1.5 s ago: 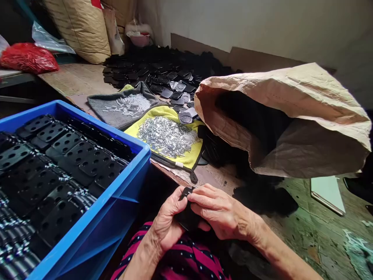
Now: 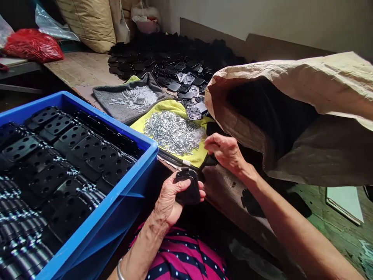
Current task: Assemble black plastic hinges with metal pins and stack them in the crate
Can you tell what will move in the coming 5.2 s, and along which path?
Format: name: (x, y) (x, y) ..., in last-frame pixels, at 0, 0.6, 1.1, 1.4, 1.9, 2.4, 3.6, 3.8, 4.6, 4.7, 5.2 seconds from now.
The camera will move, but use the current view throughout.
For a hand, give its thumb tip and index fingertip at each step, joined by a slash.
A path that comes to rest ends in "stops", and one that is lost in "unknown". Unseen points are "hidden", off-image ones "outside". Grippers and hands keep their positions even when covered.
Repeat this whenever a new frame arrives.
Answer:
black plastic hinge: (188, 187) (188, 193) (190, 199) (189, 202) (189, 205) (192, 204) (198, 178) (198, 178) (187, 182) (185, 182) (178, 184)
left hand: (193, 179)/(191, 175) (197, 196)/(192, 186) (200, 204)/(193, 193) (198, 207)/(195, 192) (198, 198)/(194, 193) (201, 206)/(198, 199) (186, 183)/(189, 186) (187, 185)/(189, 187) (187, 188)/(193, 182) (186, 186)/(192, 181) (186, 185)/(186, 183)
right hand: (205, 146)/(204, 148) (196, 181)/(195, 177) (198, 183)/(199, 182) (196, 187)/(195, 185) (195, 189)/(191, 188) (194, 198)/(199, 197) (204, 175)/(200, 175) (205, 176)/(201, 174) (200, 178)/(198, 188) (198, 178)/(196, 188) (191, 153)/(190, 152)

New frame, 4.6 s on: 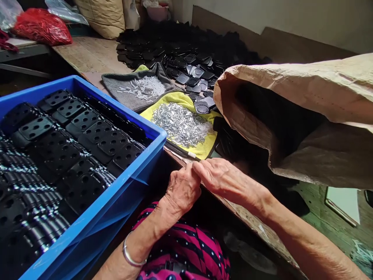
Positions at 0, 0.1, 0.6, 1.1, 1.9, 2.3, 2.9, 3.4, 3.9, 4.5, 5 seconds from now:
black plastic hinge: (191, 171) (190, 172) (182, 173) (179, 184) (182, 187) (180, 185) (183, 189) (182, 191) (178, 194) (166, 201) (167, 204)
small metal pin: hidden hidden hidden hidden hidden (194, 163) (189, 174) (189, 178) hidden hidden hidden
left hand: (191, 178)/(196, 173) (190, 176)/(196, 171) (191, 174)/(190, 173) (169, 164)/(190, 176) (173, 167)/(192, 179) (170, 166)/(189, 178) (174, 170)/(188, 175) (172, 171)/(179, 177) (171, 173)/(182, 174) (166, 185)/(173, 189) (172, 201)/(172, 211)
right hand: (205, 168)/(203, 178) (203, 168)/(200, 177) (197, 145)/(195, 144) (193, 146)/(197, 145) (198, 137)/(201, 137) (196, 161)/(198, 160) (191, 173)/(192, 174) (194, 178)/(191, 180) (188, 179)/(186, 183) (168, 188)/(163, 183) (172, 202)/(173, 204)

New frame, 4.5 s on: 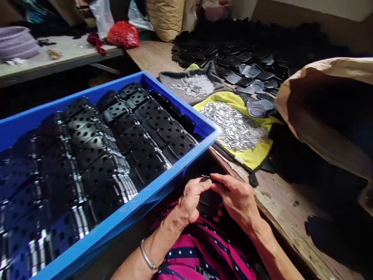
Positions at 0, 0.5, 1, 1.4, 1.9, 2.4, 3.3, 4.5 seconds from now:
black plastic hinge: (209, 196) (209, 199) (190, 164) (141, 173) (146, 170) hidden hidden hidden
solid black plastic hinge plate: hidden hidden hidden hidden hidden hidden (289, 170) (267, 221)
left hand: (211, 180)/(217, 186) (217, 198)/(214, 208) (203, 191)/(208, 214) (208, 202)/(204, 208) (207, 201)/(204, 204) (209, 191)/(205, 197) (206, 194)/(206, 201) (255, 189)/(271, 216)
right hand: (213, 184)/(207, 177) (214, 198)/(215, 201) (186, 145)/(203, 150) (148, 160)/(162, 159) (156, 163)/(164, 160) (229, 149)/(229, 147) (292, 158)/(295, 151) (281, 231)/(270, 221)

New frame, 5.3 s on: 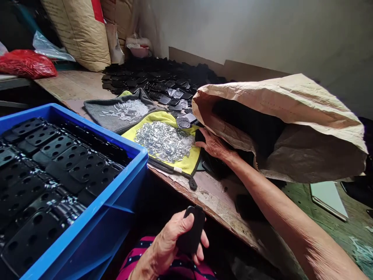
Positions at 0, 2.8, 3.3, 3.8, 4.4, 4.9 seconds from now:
solid black plastic hinge plate: (191, 229) (198, 180) (198, 182) (197, 182) (196, 184) (185, 191)
left hand: (192, 211)/(203, 221) (200, 170)/(208, 177) (201, 170)/(206, 177) (200, 171)/(205, 178) (187, 167)/(208, 174) (174, 172)/(200, 179)

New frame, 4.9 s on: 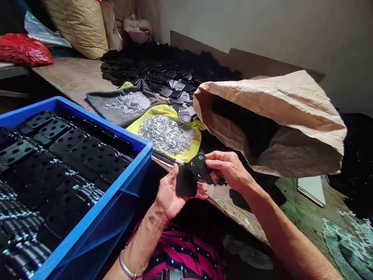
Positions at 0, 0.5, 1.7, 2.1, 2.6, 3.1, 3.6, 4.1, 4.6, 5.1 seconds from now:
solid black plastic hinge plate: (186, 180) (176, 181) (166, 183) (173, 191) (180, 198) (183, 201) (183, 203) (182, 206) (180, 221) (184, 207)
perforated black plastic hinge plate: (201, 167) (192, 168) (165, 180) (172, 187) (180, 195) (183, 197) (183, 199) (182, 203) (181, 218) (184, 204)
small metal pin: hidden hidden hidden (186, 172) (190, 182) (189, 182) (187, 183) hidden hidden hidden
left hand: (176, 164)/(199, 171) (173, 172)/(185, 168) (154, 166)/(175, 170) (176, 184)/(178, 179) (184, 198)/(187, 187) (187, 203)/(189, 191) (189, 210)/(192, 194) (185, 210)/(194, 196) (182, 227)/(202, 210) (189, 190)/(195, 201)
right hand: (206, 161)/(206, 163) (198, 170)/(201, 171) (198, 140)/(197, 139) (187, 174)/(189, 176) (190, 180)/(193, 178) (195, 180)/(195, 186) (191, 182)/(194, 184) (192, 187)/(185, 181) (191, 196)/(184, 195) (185, 201)/(183, 187)

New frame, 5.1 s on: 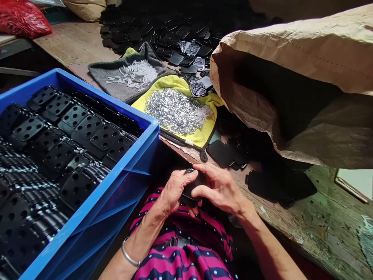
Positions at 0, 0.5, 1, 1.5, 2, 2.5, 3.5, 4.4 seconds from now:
solid black plastic hinge plate: (192, 189) (193, 183) (179, 164) (185, 153) (191, 151) (188, 154) (180, 160) (180, 175)
perforated black plastic hinge plate: (192, 186) (192, 178) (179, 162) (185, 153) (191, 151) (188, 153) (180, 158) (180, 171)
left hand: (198, 173)/(204, 183) (202, 187)/(201, 182) (183, 169)/(181, 171) (182, 160)/(182, 163) (183, 158)/(184, 162) (183, 161)/(186, 159) (184, 164)/(186, 162) (170, 155)/(192, 160)
right hand: (193, 183)/(191, 169) (198, 169)/(195, 170) (189, 135)/(191, 132) (196, 132)/(193, 133) (196, 148)/(194, 147) (199, 147)/(194, 154) (187, 136)/(189, 138) (191, 156)/(196, 156)

